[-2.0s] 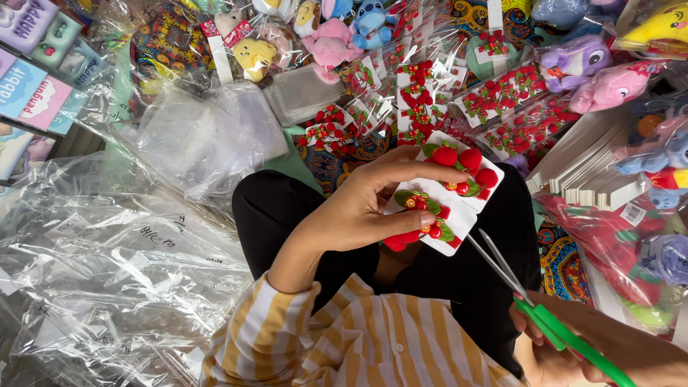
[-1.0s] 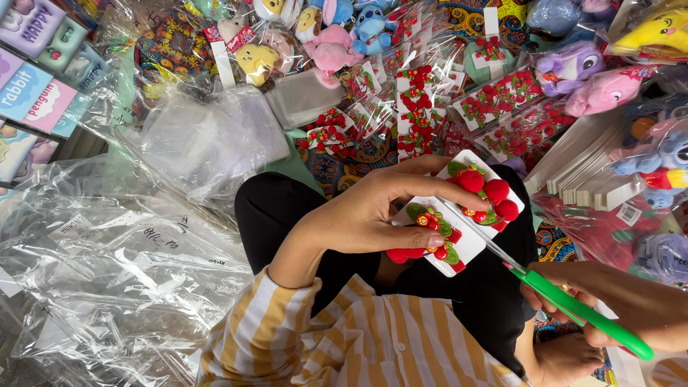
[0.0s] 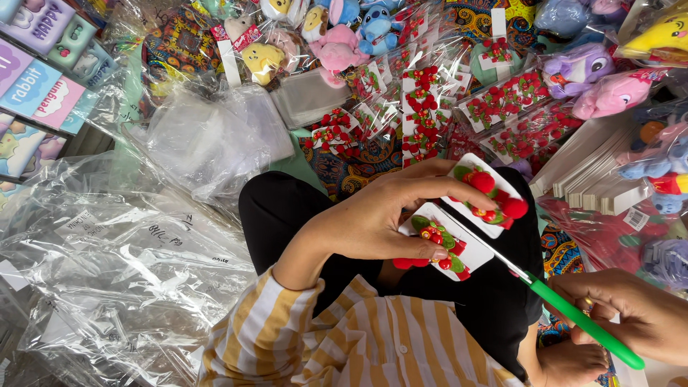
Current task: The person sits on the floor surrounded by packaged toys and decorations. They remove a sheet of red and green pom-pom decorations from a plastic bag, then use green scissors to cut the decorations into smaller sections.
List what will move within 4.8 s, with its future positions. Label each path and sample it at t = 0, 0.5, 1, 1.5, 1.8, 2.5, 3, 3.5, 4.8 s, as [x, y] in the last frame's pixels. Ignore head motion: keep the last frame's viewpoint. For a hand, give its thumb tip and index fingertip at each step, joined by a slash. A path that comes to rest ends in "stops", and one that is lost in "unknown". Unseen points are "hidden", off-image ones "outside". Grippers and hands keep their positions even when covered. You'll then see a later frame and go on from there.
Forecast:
green-handled scissors: [539, 286] [535, 246] [515, 254] [500, 246] [499, 238] [519, 245] stops
short card of red pom-pom clips: [460, 218] [358, 109] [334, 131] [315, 139] stops
long card strip of red pom-pom clips: [420, 123] [420, 123] [420, 123] [437, 122] [451, 130] outside outside [442, 222] [390, 213]
left hand: [453, 249]/[489, 212] [362, 140]/[363, 100] [330, 137]/[327, 123] [416, 164]/[406, 149] [418, 164]/[407, 164] [420, 176]/[394, 137] [432, 240]/[434, 220] [438, 206]/[435, 179] [409, 190]/[392, 152]
right hand: [567, 332]/[538, 311] [552, 284]/[565, 272] [529, 290]/[543, 266] [504, 274]/[520, 265] [504, 264]/[523, 247] [478, 199]/[500, 156] [554, 171]/[571, 135] [524, 171]/[553, 119] [422, 195]/[453, 168]

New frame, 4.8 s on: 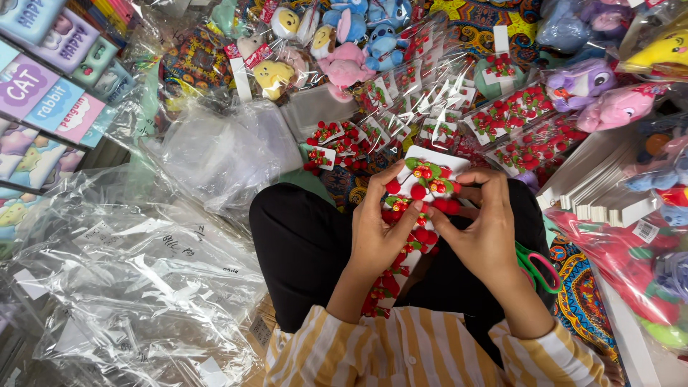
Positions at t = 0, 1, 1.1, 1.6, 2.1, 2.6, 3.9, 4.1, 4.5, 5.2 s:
green-handled scissors: [527, 261] [527, 261] [527, 261] [527, 261] [527, 261] [527, 261] [526, 313] [510, 309] [509, 296] [470, 294]
long card strip of red pom-pom clips: [409, 229] [482, 198] [477, 201] [431, 232] [419, 249] [415, 242] [386, 271] [392, 271] [377, 269] [358, 273]
left hand: [419, 204]/[402, 168] [264, 180]/[230, 148] [280, 177]/[253, 137] [431, 186]/[417, 163] [419, 203]/[401, 193] [425, 201]/[437, 198] [415, 180]/[446, 175] [424, 190]/[456, 179] [427, 201]/[462, 183] [408, 187]/[436, 176]
right hand: [431, 209]/[461, 183] [525, 175]/[567, 160] [518, 176]/[557, 162] [465, 198]/[487, 181] [439, 211]/[446, 204] [449, 180]/[459, 169] [546, 324]/[517, 329] [530, 328]/[501, 348] [528, 338]/[512, 340] [486, 335]/[472, 333]

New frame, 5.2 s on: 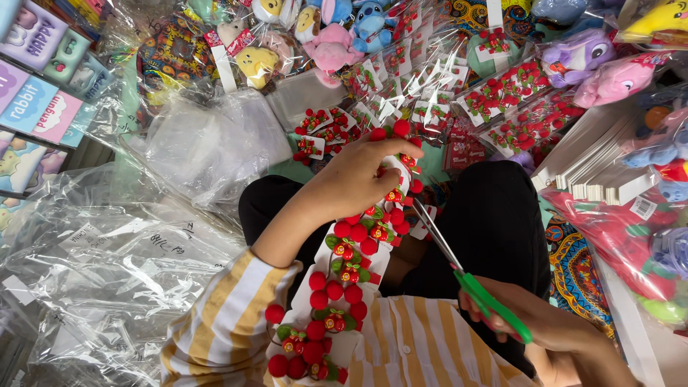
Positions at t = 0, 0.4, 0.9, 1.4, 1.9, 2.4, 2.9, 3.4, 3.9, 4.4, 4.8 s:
green-handled scissors: [462, 277] [450, 263] [476, 269] [484, 273] [494, 275] [503, 281] [510, 284] [514, 289] [492, 292] [479, 267] [518, 250]
long card strip of red pom-pom clips: [346, 263] [336, 259] [348, 264] [350, 265] [358, 267] [365, 276] [372, 277] [380, 282] [417, 267] [360, 211] [352, 192]
single card section with red pom-pom clips: hidden hidden hidden hidden hidden hidden hidden hidden [501, 216] [385, 153] [335, 131]
left hand: [394, 172]/[423, 159] [405, 188]/[439, 175] [422, 210]/[467, 195] [432, 215]/[475, 177] [434, 219]/[478, 170] [440, 231]/[481, 183] [438, 238]/[473, 191] [451, 251]/[487, 198] [441, 249]/[478, 201] [374, 185]/[389, 144] [342, 138]/[333, 125]
right hand: [479, 317]/[466, 315] [482, 299]/[446, 301] [518, 312]/[473, 309] [506, 312]/[489, 312] [515, 309]/[499, 314] [538, 323]/[517, 322] [545, 325]/[525, 327] [534, 333]/[529, 331] [507, 327]/[501, 322] [492, 304]/[515, 303] [518, 278]/[533, 273]

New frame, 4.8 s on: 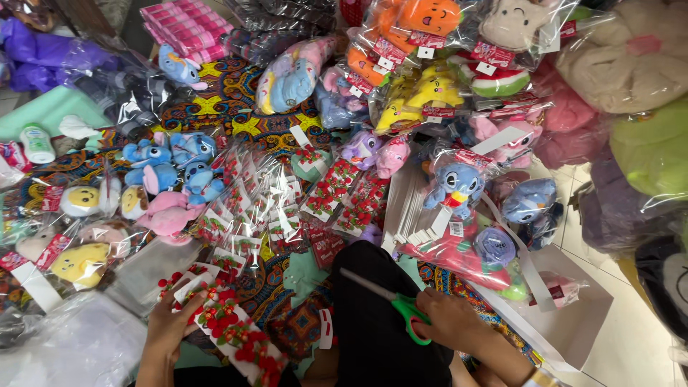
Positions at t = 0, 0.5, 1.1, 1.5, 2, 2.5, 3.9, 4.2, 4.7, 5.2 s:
green-handled scissors: [400, 303] [395, 301] [349, 338] stops
long card strip of red pom-pom clips: [239, 335] [271, 326] [313, 357] [312, 378] [335, 381] [337, 383] outside [326, 372] [324, 357] [317, 363]
single card section with red pom-pom clips: [193, 287] [173, 296] stops
left hand: [204, 290]/[192, 280] [231, 293]/[224, 277] [311, 319]/[300, 305] [311, 344]/[305, 313] [304, 356]/[309, 311] [299, 351]/[304, 313] [275, 352]/[279, 318] [267, 355]/[270, 301] [310, 348]/[299, 318] [305, 335]/[276, 328]
right hand: [416, 326]/[423, 314] [421, 321]/[433, 322] [383, 291]/[385, 283] [319, 327]/[315, 320] [333, 312]/[335, 313] [325, 318]/[331, 314] [322, 320]/[322, 312] [328, 306]/[332, 300] [322, 295]/[326, 293] [316, 319]/[321, 301]

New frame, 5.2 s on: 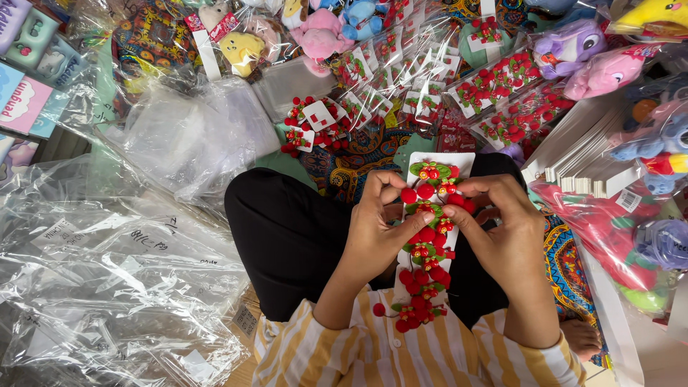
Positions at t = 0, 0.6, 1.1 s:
long card strip of red pom-pom clips: [428, 242] [413, 252] [412, 243]
left hand: [429, 213]/[404, 191] [401, 191]/[405, 199] [404, 204]/[400, 195]
right hand: [446, 205]/[461, 190] [437, 209]/[446, 194] [437, 204]/[448, 194]

